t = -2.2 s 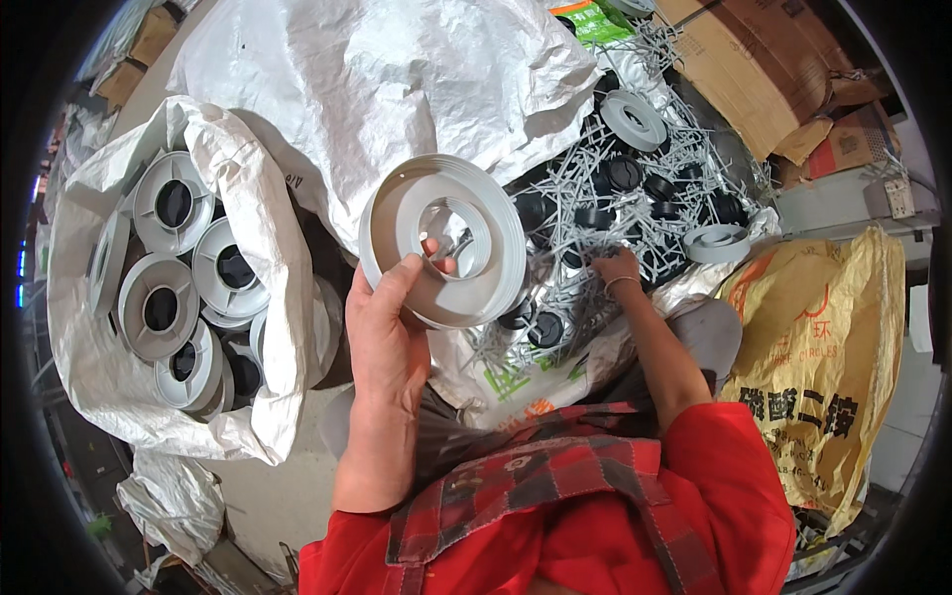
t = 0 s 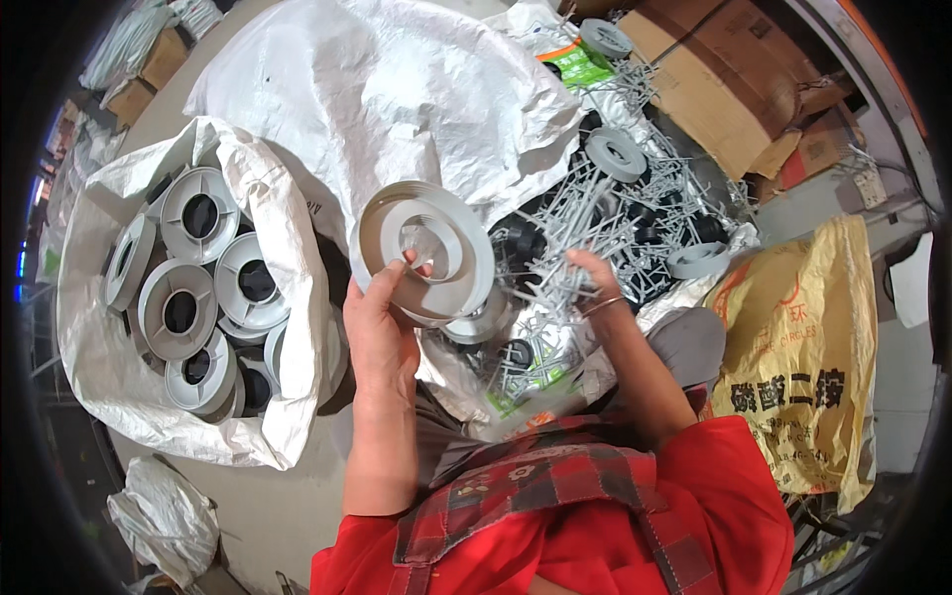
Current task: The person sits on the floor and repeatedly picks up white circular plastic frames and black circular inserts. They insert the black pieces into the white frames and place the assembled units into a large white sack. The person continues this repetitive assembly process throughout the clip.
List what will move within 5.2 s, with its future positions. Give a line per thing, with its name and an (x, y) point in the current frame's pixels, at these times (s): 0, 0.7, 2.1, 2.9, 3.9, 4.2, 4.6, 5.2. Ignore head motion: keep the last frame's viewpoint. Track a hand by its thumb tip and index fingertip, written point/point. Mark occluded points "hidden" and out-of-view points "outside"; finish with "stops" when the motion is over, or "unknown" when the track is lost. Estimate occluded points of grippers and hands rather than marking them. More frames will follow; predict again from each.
grey-white circular plastic frame: (421, 251) (414, 255) (460, 248) (472, 244) (452, 250) (444, 252) (415, 244) (418, 246)
bunch of grey plastic sprues: hidden hidden hidden hidden (548, 253) (547, 265) (586, 229) (828, 119)
left hand: (388, 267)/(386, 245) (384, 269)/(386, 242) (443, 262)/(428, 248) (455, 258)/(443, 248) (435, 270)/(425, 250) (424, 269)/(417, 248) (399, 263)/(390, 242) (387, 261)/(385, 236)
right hand: (565, 255)/(554, 253) (921, 308)/(935, 296) (622, 212)/(638, 203) (592, 247)/(594, 231) (538, 226)/(549, 233) (540, 252)/(544, 256) (577, 240)/(581, 227) (844, 97)/(835, 94)

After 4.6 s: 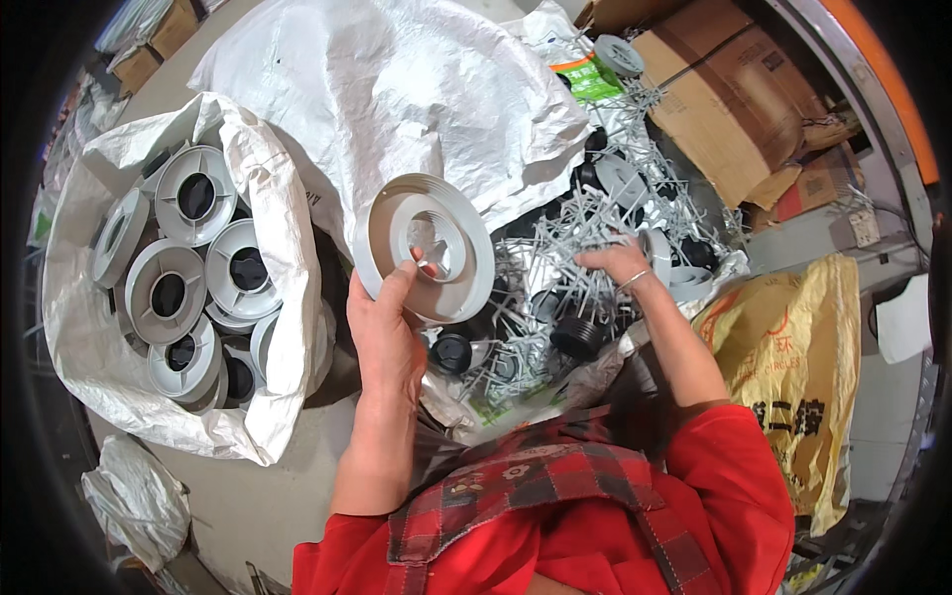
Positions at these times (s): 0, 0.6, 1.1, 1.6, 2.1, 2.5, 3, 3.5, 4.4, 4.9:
grey-white circular plastic frame: (424, 247) (427, 249) (422, 251) (432, 251) (469, 246) (449, 240) (394, 250) (388, 253) (394, 252) (409, 246)
bunch of grey plastic sprues: (588, 245) (839, 168) hidden hidden hidden hidden hidden hidden hidden hidden
bunch of grey plastic sprues: hidden hidden hidden hidden hidden hidden hidden (491, 285) (509, 309) (621, 225)
left hand: (407, 265)/(398, 241) (394, 262)/(394, 234) (392, 261)/(391, 232) (416, 262)/(409, 244) (450, 259)/(437, 246) (427, 253)/(416, 240) (366, 269)/(359, 249) (359, 275)/(352, 253) (369, 271)/(362, 248) (375, 258)/(378, 235)
right hand: (579, 256)/(583, 243) (858, 150)/(849, 145) (896, 340)/(904, 340) (621, 234)/(644, 227) (573, 222)/(622, 219) (572, 258)/(591, 247) (495, 284)/(491, 242) (499, 300)/(497, 266) (524, 322)/(519, 301) (633, 210)/(623, 214)

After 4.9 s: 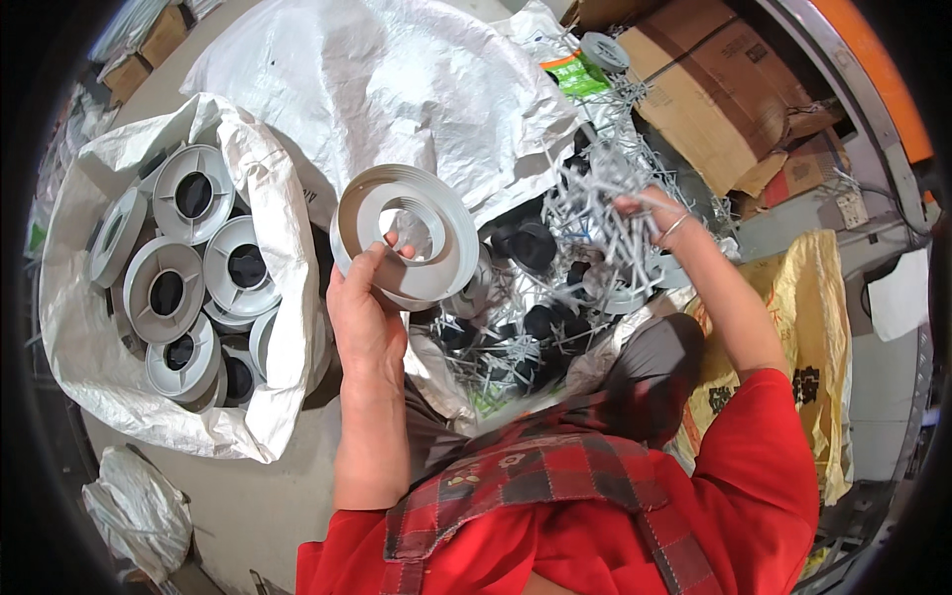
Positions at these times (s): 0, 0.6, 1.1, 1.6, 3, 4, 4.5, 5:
grey-white circular plastic frame: (405, 235) (398, 223) (399, 237) (430, 258) (199, 218) (414, 257) (442, 248) (479, 318)
black circular insert: hidden hidden hidden hidden hidden hidden (497, 248) (510, 330)
bunch of grey plastic sprues: (607, 211) (886, 297) hidden hidden hidden hidden hidden hidden
bunch of grey plastic sprues: hidden hidden hidden (538, 297) (859, 210) hidden hidden hidden
left hand: (371, 247)/(373, 226) (370, 250)/(368, 229) (393, 253)/(382, 235) (434, 261)/(422, 244) (209, 277)/(202, 262) (441, 275)/(430, 274) (468, 264)/(434, 244) (495, 299)/(496, 302)
right hand: (618, 196)/(609, 201) (886, 305)/(888, 304) (591, 260)/(595, 212) (523, 301)/(533, 268) (875, 190)/(876, 192) (502, 304)/(505, 266) (500, 268)/(505, 231) (518, 330)/(502, 287)

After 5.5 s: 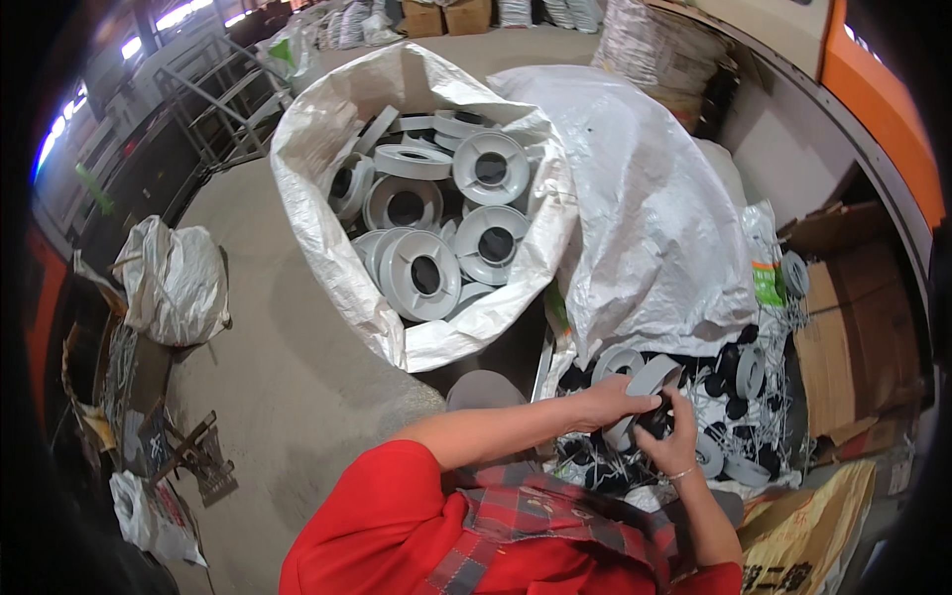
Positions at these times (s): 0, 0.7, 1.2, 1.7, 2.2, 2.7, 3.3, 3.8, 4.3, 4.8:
grey-white circular plastic frame: (643, 399) (607, 397) (433, 194) stops
grey-white circular plastic frame: (617, 367) (617, 367) (621, 378) (645, 372) (644, 362) (643, 352) (644, 399) (678, 374) (663, 409) (389, 141)
black circular insert: (656, 418) (606, 424) (435, 196) stops
black circular insert: hidden hidden hidden hidden hidden (661, 365) (667, 393) (673, 366) (665, 404) hidden
left hand: (659, 402)/(660, 398) (590, 445)/(618, 393) (604, 330)/(597, 291) (609, 362)/(591, 321) (645, 363)/(630, 344) (651, 345)/(640, 343) (667, 372)/(660, 371) (646, 428)/(675, 396) (617, 436)/(648, 420) (612, 334)/(608, 311)
right hand: (642, 429)/(667, 390) (640, 398)/(619, 388) (616, 403)/(627, 395) (684, 363)/(661, 360) (688, 415)/(695, 423) (653, 374)/(658, 354) (649, 410)/(673, 366) (707, 370)/(677, 359) (698, 384)/(672, 373) (584, 404)/(616, 384)

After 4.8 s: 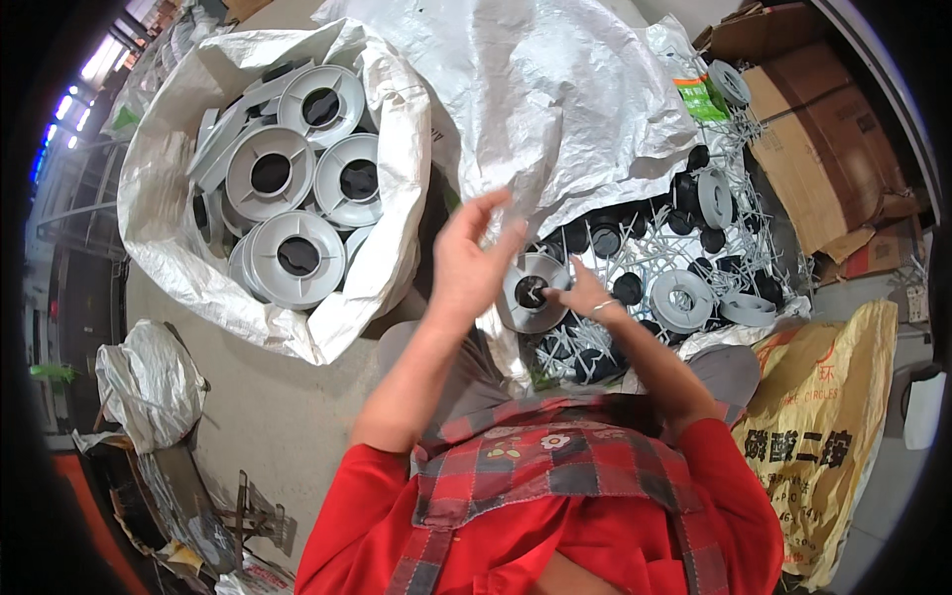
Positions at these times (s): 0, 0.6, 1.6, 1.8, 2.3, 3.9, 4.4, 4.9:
grey-white circular plastic frame: (534, 292) (579, 275) (581, 238) (596, 254) (631, 223) (238, 104) stops
grey-white circular plastic frame: (681, 300) (681, 300) hidden hidden hidden (597, 273) (561, 248) (573, 296)
black circular insert: hidden hidden (623, 231) (621, 254) (627, 215) (236, 99) stops
black circular insert: hidden hidden hidden hidden hidden hidden (649, 238) (608, 302)
left hand: (518, 227)/(505, 199) (586, 303)/(574, 277) (596, 252)/(586, 244) (598, 257)/(600, 255) (610, 311)/(606, 251) (584, 268)/(589, 270) (593, 250)/(586, 247) (599, 274)/(595, 275)
right hand: (545, 294)/(573, 257) (624, 285)/(630, 253) (607, 251)/(618, 222) (605, 292)/(605, 238) (643, 233)/(630, 220) (627, 265)/(629, 268) (640, 239)/(646, 239) (613, 300)/(608, 252)

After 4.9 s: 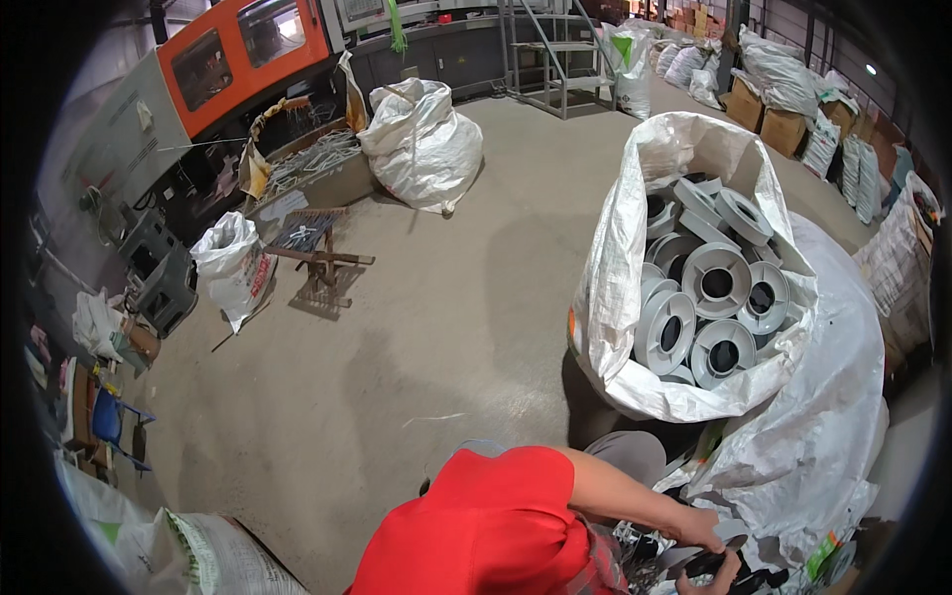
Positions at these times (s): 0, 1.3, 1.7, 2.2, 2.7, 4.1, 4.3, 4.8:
grey-white circular plastic frame: (707, 543) (684, 492) (745, 229) stops
grey-white circular plastic frame: outside outside outside (739, 586) (665, 589) (722, 560) (721, 558) (747, 555)
black circular insert: (705, 565) (692, 481) (748, 227) stops
left hand: (717, 551)/(708, 549) (676, 505)/(714, 515) (759, 430)/(781, 411) (704, 554)/(706, 539) (641, 565)/(641, 565) (710, 561)/(702, 562) (706, 564)/(695, 562) (709, 562)/(706, 560)
right hand: (688, 570)/(726, 549) (705, 548)/(687, 527) outside (735, 579)/(713, 570) (678, 556)/(700, 535) (675, 582)/(715, 560) (674, 581)/(714, 561) (690, 574)/(724, 555)

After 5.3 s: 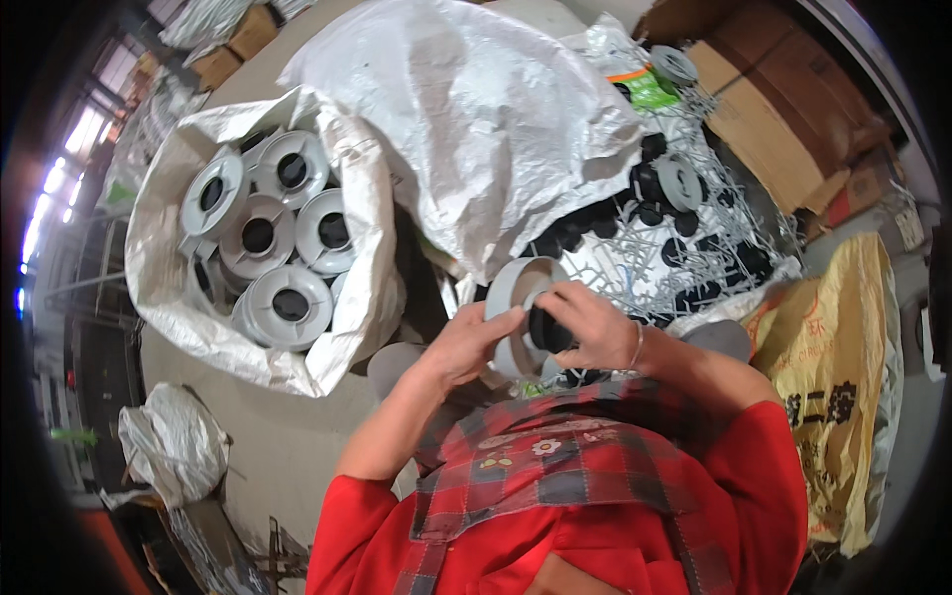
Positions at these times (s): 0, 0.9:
grey-white circular plastic frame: (524, 317) (596, 285)
left hand: (514, 305)/(528, 314) (529, 373)/(529, 318)
right hand: (561, 348)/(540, 304) (560, 290)/(531, 277)

